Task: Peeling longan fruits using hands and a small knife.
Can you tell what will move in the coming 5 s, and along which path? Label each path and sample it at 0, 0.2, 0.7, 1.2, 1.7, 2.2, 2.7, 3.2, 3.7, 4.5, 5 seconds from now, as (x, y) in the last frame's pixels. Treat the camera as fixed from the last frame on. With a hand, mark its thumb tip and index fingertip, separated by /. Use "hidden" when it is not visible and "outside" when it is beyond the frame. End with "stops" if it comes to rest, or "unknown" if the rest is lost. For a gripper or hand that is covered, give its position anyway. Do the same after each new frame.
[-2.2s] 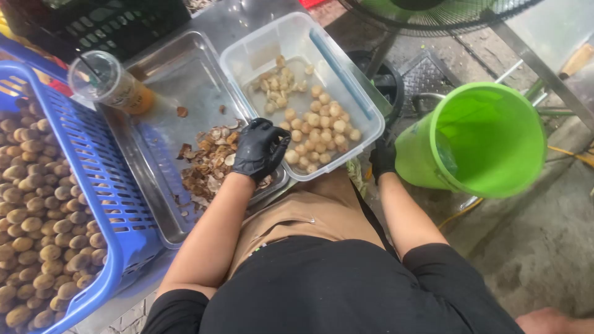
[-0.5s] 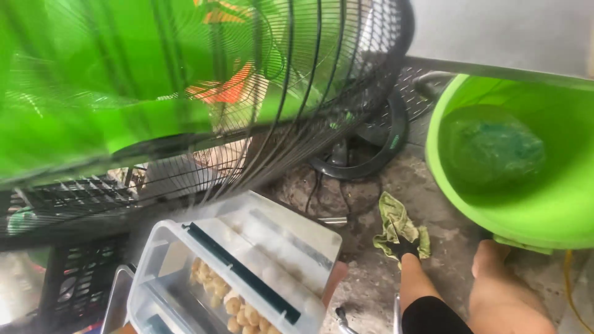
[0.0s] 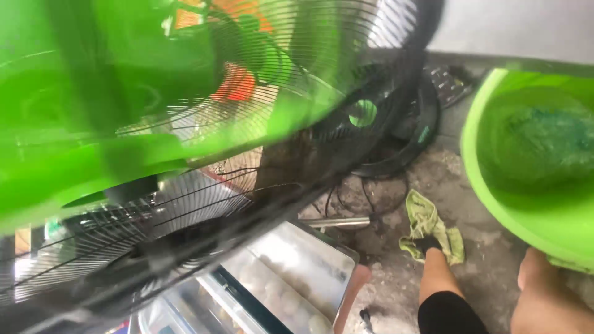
small knife with yellow handle: hidden hidden (396, 261) (526, 195) (479, 5) (374, 21) (392, 105) (397, 143) (367, 171) (353, 174) (356, 177)
green cloth rag: (429, 229) (426, 219) (378, 249) (495, 194) (379, 45) (355, 29) (302, 59) stops
peeled longan: hidden hidden hidden hidden hidden hidden hidden hidden (343, 136) (336, 147) (337, 150)
right hand: (444, 236)/(439, 235) (436, 227)/(431, 227) (432, 228)/(426, 228) (526, 181)/(507, 192) (514, 3)/(498, 5) outside/(355, 2) (393, 90)/(367, 91) (408, 126)/(379, 119) (368, 160)/(361, 134) (352, 170)/(344, 141) (354, 174)/(345, 146)

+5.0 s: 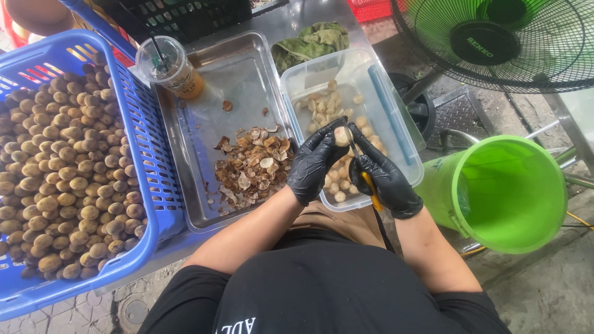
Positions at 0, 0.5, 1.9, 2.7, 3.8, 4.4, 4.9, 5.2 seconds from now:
small knife with yellow handle: (360, 165) (360, 164) (354, 155) (359, 158) (398, 139) (375, 162) (364, 166) (363, 166)
left hand: (335, 135)/(342, 122) (336, 136)/(343, 122) (336, 147)/(339, 120) (337, 148)/(341, 126) (331, 152)/(337, 146) (351, 133)/(356, 114) (345, 138)/(346, 115) (345, 143)/(346, 119)
right hand: (359, 162)/(352, 133) (358, 164)/(351, 136) (355, 157)/(344, 127) (353, 158)/(343, 131) (404, 122)/(385, 113) (378, 153)/(368, 128) (361, 161)/(358, 130) (362, 164)/(356, 134)

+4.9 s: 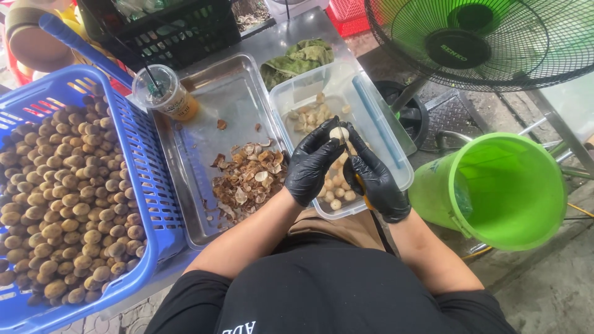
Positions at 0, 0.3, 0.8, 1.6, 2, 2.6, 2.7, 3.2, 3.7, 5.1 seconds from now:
small knife with yellow handle: (355, 167) (355, 167) (359, 166) (355, 149) (335, 152) (342, 152) (348, 144) (383, 132) (387, 156) (351, 155)
peeled longan: (339, 135) (337, 140) (338, 144) (318, 128) (318, 126) (322, 126) (319, 120) hidden hidden hidden
left hand: (335, 142)/(335, 120) (335, 147)/(335, 124) (334, 151)/(334, 131) (316, 133)/(319, 115) (318, 134)/(314, 115) (322, 133)/(317, 111) (316, 124)/(314, 105) (324, 162)/(327, 157) (336, 143)/(341, 134) (332, 131)/(342, 119)
right hand: (352, 163)/(347, 133) (354, 166)/(346, 137) (352, 166)/(346, 141) (353, 140)/(345, 113) (335, 156)/(328, 128) (332, 146)/(329, 120) (337, 140)/(333, 116) (386, 120)/(372, 107) (391, 146)/(376, 129) (350, 159)/(345, 132)

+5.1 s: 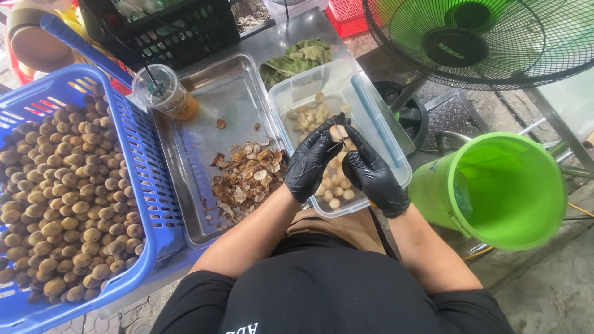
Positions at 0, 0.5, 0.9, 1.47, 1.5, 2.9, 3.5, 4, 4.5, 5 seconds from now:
small knife with yellow handle: (350, 156) (354, 149) (383, 133) (388, 157) (388, 157) (367, 173) (360, 127) (405, 156) (397, 178) (376, 179)
peeled longan: (338, 133) (321, 121) hidden hidden hidden hidden hidden hidden hidden hidden
peeled longan: hidden hidden hidden hidden hidden hidden hidden hidden (358, 120) (359, 143)
left hand: (331, 132)/(341, 120) (322, 120)/(330, 105) (324, 152)/(326, 137) (320, 165)/(324, 160) (319, 164)/(323, 159) (343, 163)/(341, 120) (327, 106)/(320, 76) (349, 137)/(359, 136) (353, 124)/(362, 112) (354, 147)/(365, 142)
right hand: (349, 160)/(344, 132) (349, 138)/(346, 112) (386, 121)/(373, 104) (392, 147)/(375, 133) (392, 148)/(375, 134) (362, 177)/(354, 150) (359, 118)/(351, 96) (412, 143)/(400, 130) (399, 165)/(388, 144) (375, 172)/(368, 143)

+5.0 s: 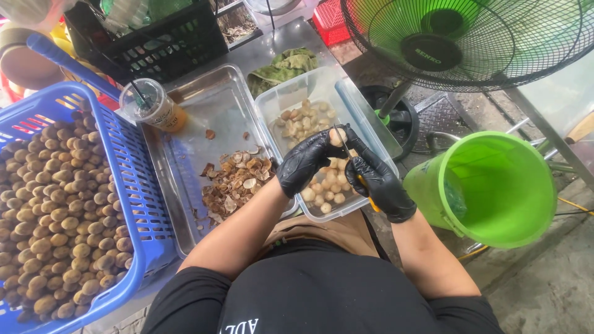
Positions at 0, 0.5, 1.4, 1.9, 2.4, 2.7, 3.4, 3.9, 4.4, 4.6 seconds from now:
small knife with yellow handle: (355, 169) (355, 172) (371, 111) (389, 163) (352, 168) (348, 171) (347, 136) (346, 114) (375, 145) (379, 150)
peeled longan: hidden hidden hidden hidden (331, 128) (328, 139) (326, 142) hidden hidden hidden
left hand: (333, 140)/(344, 136) (332, 138)/(348, 130) (327, 117)/(326, 103) (337, 139)/(348, 136) (320, 127)/(333, 120) (322, 137)/(330, 130) (316, 130)/(323, 125) (306, 114)/(309, 109) (332, 154)/(332, 154) (333, 149)/(337, 142)
right hand: (354, 163)/(345, 135) (353, 160)/(343, 136) (373, 98)/(364, 100) (396, 148)/(382, 155) (349, 162)/(346, 133) (343, 165)/(339, 138) (329, 144)/(326, 121) (345, 95)/(331, 86) (381, 129)/(365, 127) (381, 134)/(366, 134)

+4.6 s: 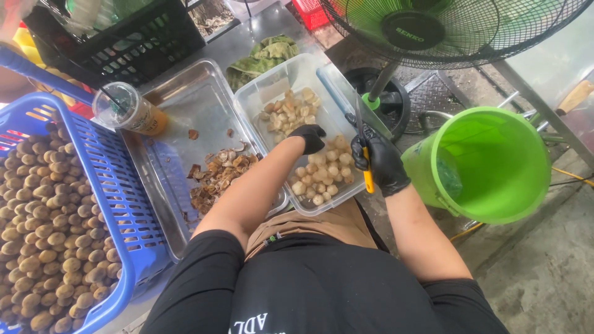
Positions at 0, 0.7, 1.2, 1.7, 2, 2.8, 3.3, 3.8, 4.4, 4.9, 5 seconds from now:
small knife with yellow handle: (363, 144) (337, 159) (331, 154) (329, 107) (354, 128) (348, 167) (338, 162) (334, 158) (346, 117) (367, 151) (368, 150)
left hand: (320, 144)/(323, 136) (312, 138)/(307, 106) (315, 137)/(305, 104) (298, 106)/(286, 85) (331, 147)/(336, 136) (318, 140)/(322, 114) (313, 138)/(301, 102) (312, 136)/(303, 106) (296, 119)/(293, 95) (319, 163)/(325, 157) (317, 161)/(323, 155)
right hand: (364, 128)/(349, 128) (336, 151)/(325, 127) (324, 144)/(318, 119) (329, 94)/(318, 78) (359, 111)/(343, 101) (347, 156)/(337, 132) (333, 156)/(324, 128) (324, 143)/(320, 122) (346, 104)/(335, 86) (369, 133)/(354, 121) (368, 134)/(353, 122)

